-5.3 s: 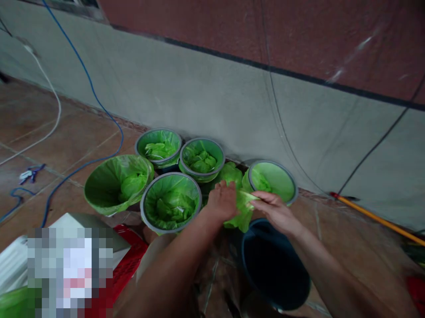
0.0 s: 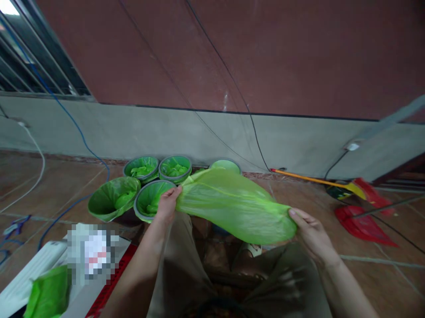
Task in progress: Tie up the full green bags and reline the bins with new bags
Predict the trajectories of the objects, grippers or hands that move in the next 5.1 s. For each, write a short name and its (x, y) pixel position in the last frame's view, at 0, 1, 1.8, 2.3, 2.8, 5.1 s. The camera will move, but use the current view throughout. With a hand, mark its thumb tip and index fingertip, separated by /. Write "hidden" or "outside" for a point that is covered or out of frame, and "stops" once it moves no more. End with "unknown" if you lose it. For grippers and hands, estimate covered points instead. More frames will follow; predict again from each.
green plastic bin bag: (236, 208) (264, 199) hidden hidden (397, 250) outside
left hand: (184, 187)/(181, 193) (253, 228)/(256, 223) unknown
right hand: (288, 212)/(282, 210) (258, 210)/(258, 217) unknown

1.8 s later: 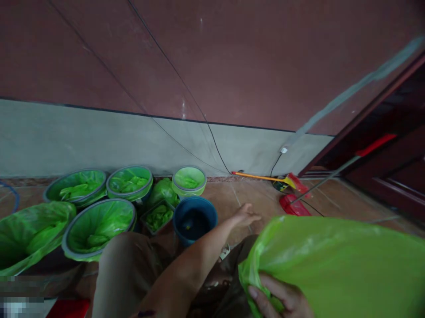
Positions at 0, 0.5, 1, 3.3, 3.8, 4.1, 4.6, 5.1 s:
green plastic bin bag: hidden hidden (311, 233) (294, 304) (243, 284) (237, 277) (242, 273) (236, 259)

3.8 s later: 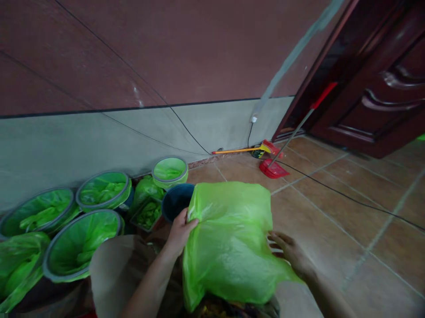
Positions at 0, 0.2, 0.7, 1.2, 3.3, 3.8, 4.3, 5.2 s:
green plastic bin bag: (231, 243) (226, 240) (227, 235) (219, 226) (187, 210) (191, 204) (187, 205) (185, 205)
left hand: (200, 221)/(198, 210) (193, 221)/(189, 207) (180, 213)/(174, 197) (157, 204)/(162, 192) (183, 198)/(184, 201) (186, 213)/(184, 209) (163, 192)/(167, 193) (179, 196)/(182, 192)
right hand: (272, 233)/(269, 235) (265, 222)/(261, 224) (272, 206)/(270, 195) (266, 214)/(257, 202) (187, 215)/(188, 209) (195, 204)/(196, 204) (199, 208)/(199, 204) (182, 193)/(182, 196)

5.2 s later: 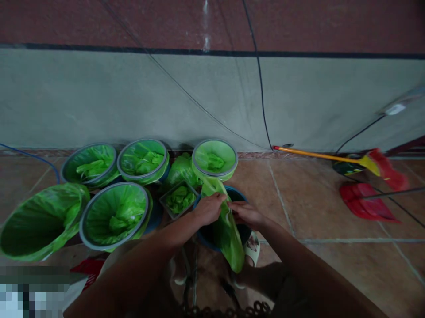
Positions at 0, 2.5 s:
left hand: (221, 208)/(225, 202) (217, 197)/(214, 200)
right hand: (225, 204)/(224, 208) (232, 201)/(228, 193)

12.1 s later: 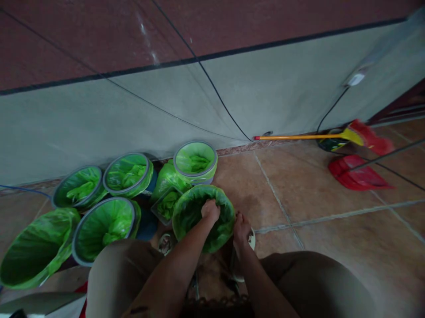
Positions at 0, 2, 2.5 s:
left hand: (217, 207)/(215, 204) (213, 206)/(213, 207) (207, 220)/(209, 218)

